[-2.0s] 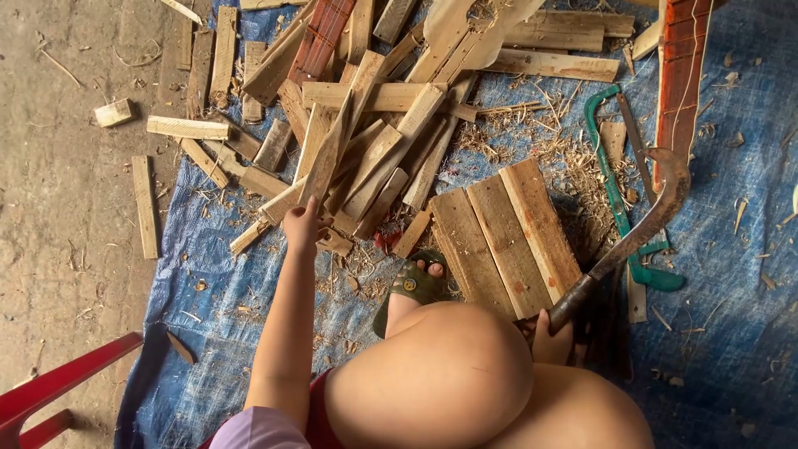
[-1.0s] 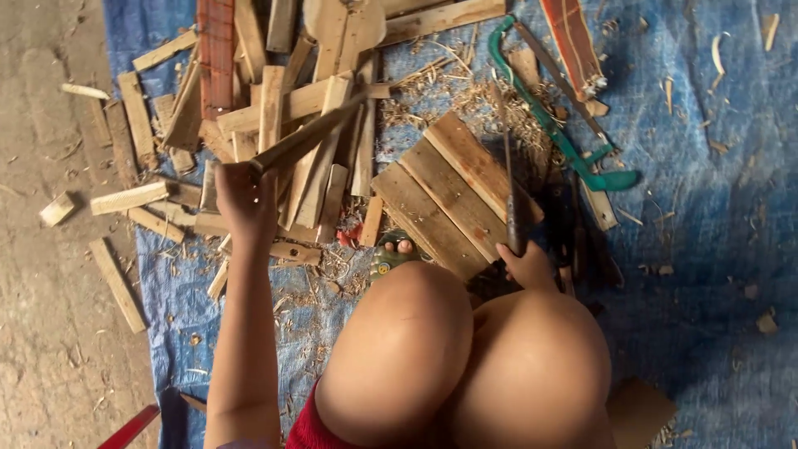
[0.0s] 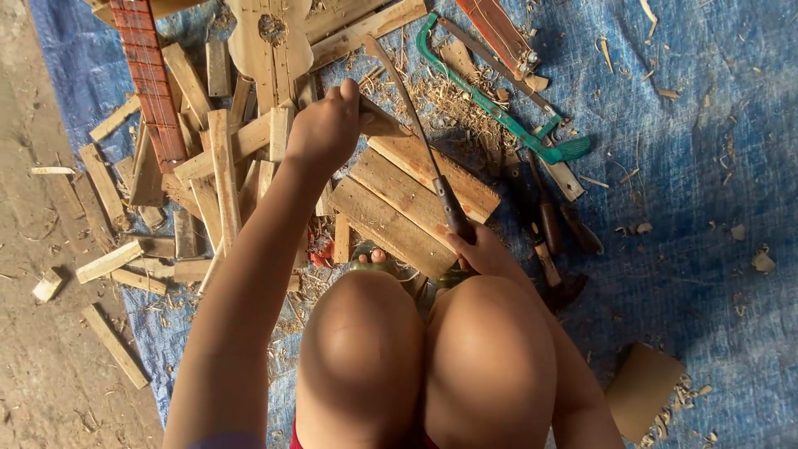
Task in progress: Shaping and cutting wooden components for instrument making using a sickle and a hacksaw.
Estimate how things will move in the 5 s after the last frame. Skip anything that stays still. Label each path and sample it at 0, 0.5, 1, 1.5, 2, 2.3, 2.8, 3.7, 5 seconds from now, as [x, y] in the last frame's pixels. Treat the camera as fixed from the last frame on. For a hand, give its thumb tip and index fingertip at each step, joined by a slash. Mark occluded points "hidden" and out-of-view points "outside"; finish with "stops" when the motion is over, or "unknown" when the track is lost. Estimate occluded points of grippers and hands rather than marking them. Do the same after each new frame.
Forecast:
curved sickle with long dark handle: [441, 183] [426, 184] [432, 186] [434, 187] [436, 193] [435, 196] [441, 203] [438, 200] [431, 177]
long pale wooden slat: [377, 120] [380, 115] [393, 110] [395, 108] [390, 113] [392, 116] [398, 124] [396, 114] [369, 119]
left hand: [370, 109]/[344, 105] [382, 94]/[354, 96] [400, 75]/[371, 85] [395, 77]/[366, 82] [394, 88]/[363, 89] [393, 91]/[362, 91] [401, 96]/[371, 96] [400, 86]/[370, 86] [368, 85]/[334, 86]
right hand: [449, 239]/[454, 241] [447, 226]/[442, 240] [451, 225]/[432, 231] [449, 222]/[443, 247] [453, 230]/[453, 255] [453, 231]/[449, 255] [457, 228]/[453, 254] [456, 231]/[455, 261] [456, 209]/[458, 231]

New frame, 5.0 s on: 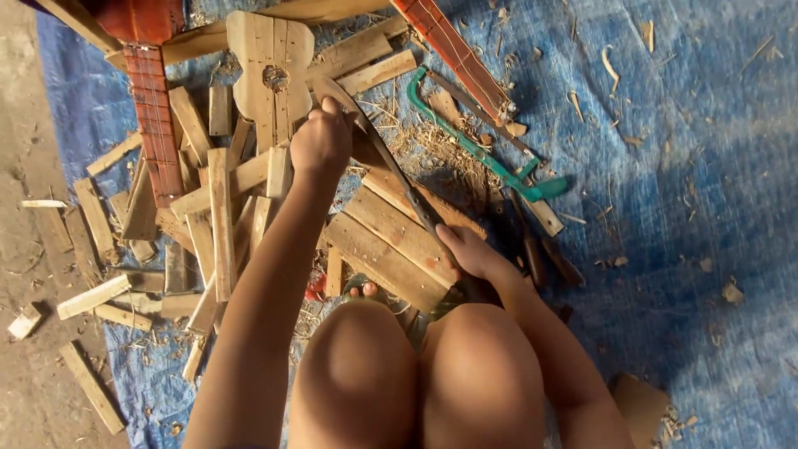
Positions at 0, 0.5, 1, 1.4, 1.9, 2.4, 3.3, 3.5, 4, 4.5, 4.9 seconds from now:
curved sickle with long dark handle: [415, 200] [428, 206] [435, 225] [434, 219] [439, 192] [429, 195] [433, 203] [435, 204] [433, 204] [427, 201] [424, 196]
long pale wooden slat: [359, 145] [388, 148] [391, 149] [393, 150] [396, 151] hidden hidden hidden hidden [388, 149] [386, 148]
left hand: [359, 115]/[328, 114] [393, 111]/[368, 113] [414, 114]/[393, 119] [411, 116]/[387, 119] [402, 98]/[378, 104] [403, 102]/[381, 107] [394, 104]/[370, 110] [389, 106]/[371, 113] [403, 106]/[380, 113] [385, 106]/[363, 113] [384, 108]/[360, 117]
right hand: [438, 229]/[441, 251] [444, 235]/[441, 257] [452, 257]/[451, 283] [453, 251]/[450, 283] [467, 212]/[471, 244] [448, 222]/[454, 271] [454, 234]/[452, 266] [456, 236]/[454, 268] [452, 235]/[450, 271] [445, 230]/[444, 260] [445, 228]/[444, 256]

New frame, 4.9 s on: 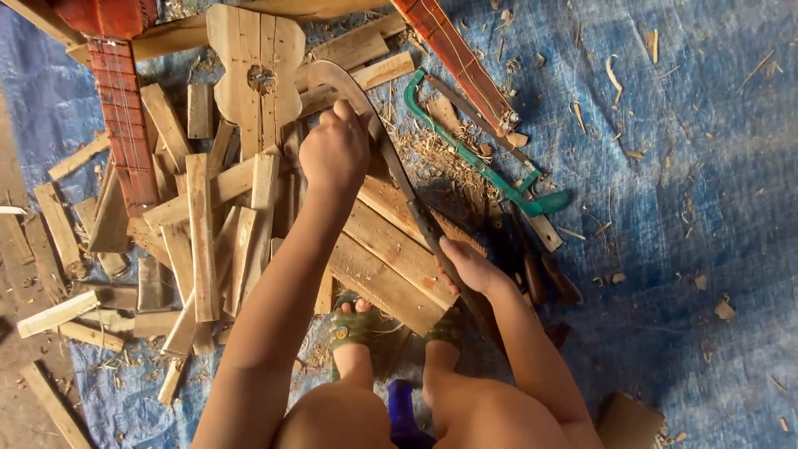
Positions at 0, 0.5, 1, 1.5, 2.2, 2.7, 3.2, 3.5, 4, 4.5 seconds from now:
curved sickle with long dark handle: [415, 205] [422, 229] [426, 224] [427, 224] [424, 230] stops
left hand: [369, 113]/[342, 123] [387, 107]/[363, 117] [388, 109]/[367, 109] [390, 103]/[362, 112] [374, 114]/[345, 115] [366, 123]/[346, 127] [358, 118]/[340, 121] [351, 116]/[333, 121] [349, 110]/[332, 117] [365, 117]/[351, 122]
right hand: [439, 239]/[438, 269] [444, 261]/[444, 298] [451, 259]/[445, 288] [450, 259]/[444, 294] [448, 263]/[445, 298] [448, 267]/[446, 300] [442, 269]/[441, 302] [446, 269]/[444, 299] [444, 268]/[445, 292] [445, 265]/[445, 299]

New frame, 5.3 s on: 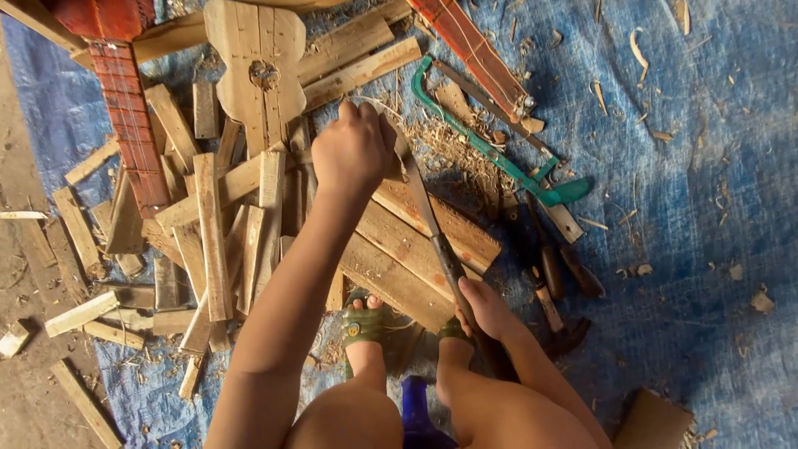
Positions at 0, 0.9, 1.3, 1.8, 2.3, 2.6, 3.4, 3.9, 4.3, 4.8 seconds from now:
long pale wooden slat: [391, 160] [365, 159] [359, 165] [368, 158] [376, 156] [365, 156] [384, 147] [394, 147] stops
left hand: [379, 121]/[365, 125] [353, 122]/[340, 125] [361, 144]/[331, 149] [391, 154]/[353, 158] [394, 148]/[365, 154] [381, 145]/[354, 155] [398, 134]/[371, 141] [402, 136]/[379, 141] [394, 138]/[376, 140] [400, 130]/[381, 131]
right hand: [461, 276]/[458, 306] [457, 271]/[450, 311] [447, 268]/[449, 268] [441, 260]/[432, 259] [439, 250]/[433, 258] [438, 255]/[440, 258] [449, 254]/[445, 266] [453, 254]/[454, 263] [449, 262]/[452, 263] [453, 258]/[455, 271]

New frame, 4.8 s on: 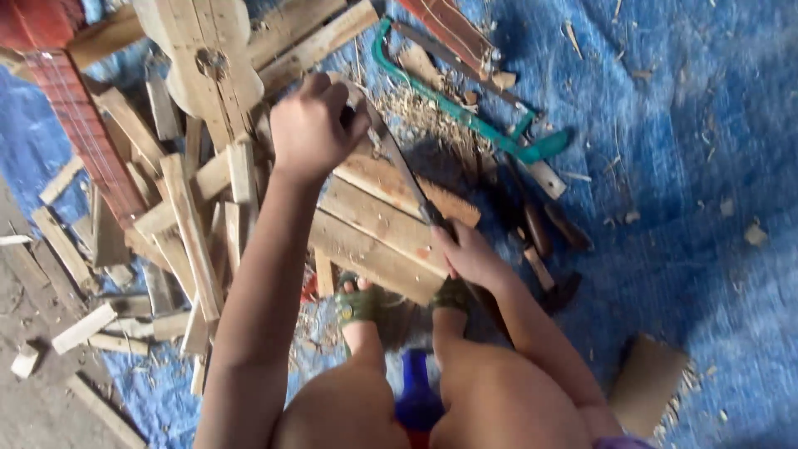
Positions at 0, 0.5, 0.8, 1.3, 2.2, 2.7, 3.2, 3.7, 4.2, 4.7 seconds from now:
curved sickle with long dark handle: [428, 210] [429, 231] [431, 233] [436, 230] [435, 228] [432, 232] [429, 235] [425, 233] [429, 233] [431, 221]
long pale wooden slat: [352, 127] [342, 140] [336, 137] [341, 145] [356, 140] [365, 140] [371, 139] [353, 137] [363, 145] [352, 143]
left hand: [359, 103]/[339, 106] [345, 112]/[320, 124] [352, 122]/[318, 105] [327, 136]/[300, 37] [357, 126]/[361, 104] [345, 97]/[336, 92] [349, 117]/[347, 90] [368, 112]/[337, 112] [337, 142]/[350, 93] [346, 118]/[330, 103]
right hand: [436, 231]/[440, 243] [434, 247]/[435, 263] [437, 247]/[436, 259] [441, 245]/[439, 257] [439, 245]/[437, 252] [439, 250]/[436, 261] [436, 249]/[434, 264] [433, 248]/[431, 262] [436, 248]/[434, 261] [438, 239]/[434, 250]

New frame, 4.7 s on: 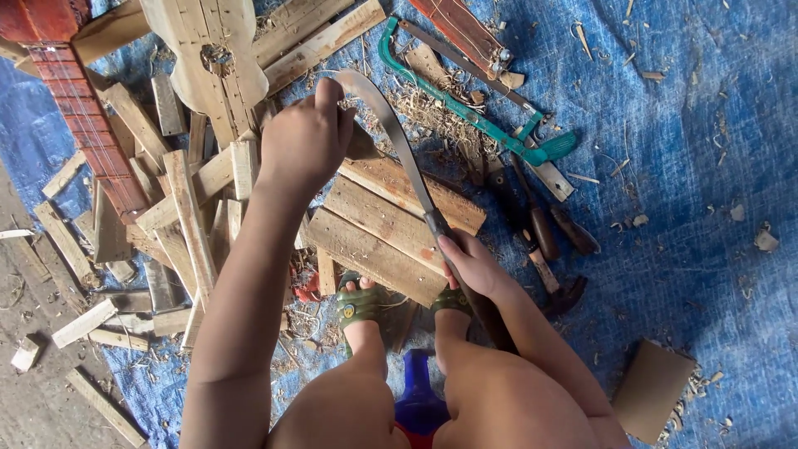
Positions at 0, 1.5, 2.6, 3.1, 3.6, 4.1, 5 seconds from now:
long pale wooden slat: [355, 140] [381, 133] [369, 136] [376, 134] [361, 137] [363, 140] [356, 135]
left hand: [350, 114]/[334, 99] [392, 108]/[354, 99] [371, 114]/[344, 99] [380, 109]/[347, 101] [357, 98]/[332, 106] [363, 114]/[332, 98] [350, 92]/[323, 96]

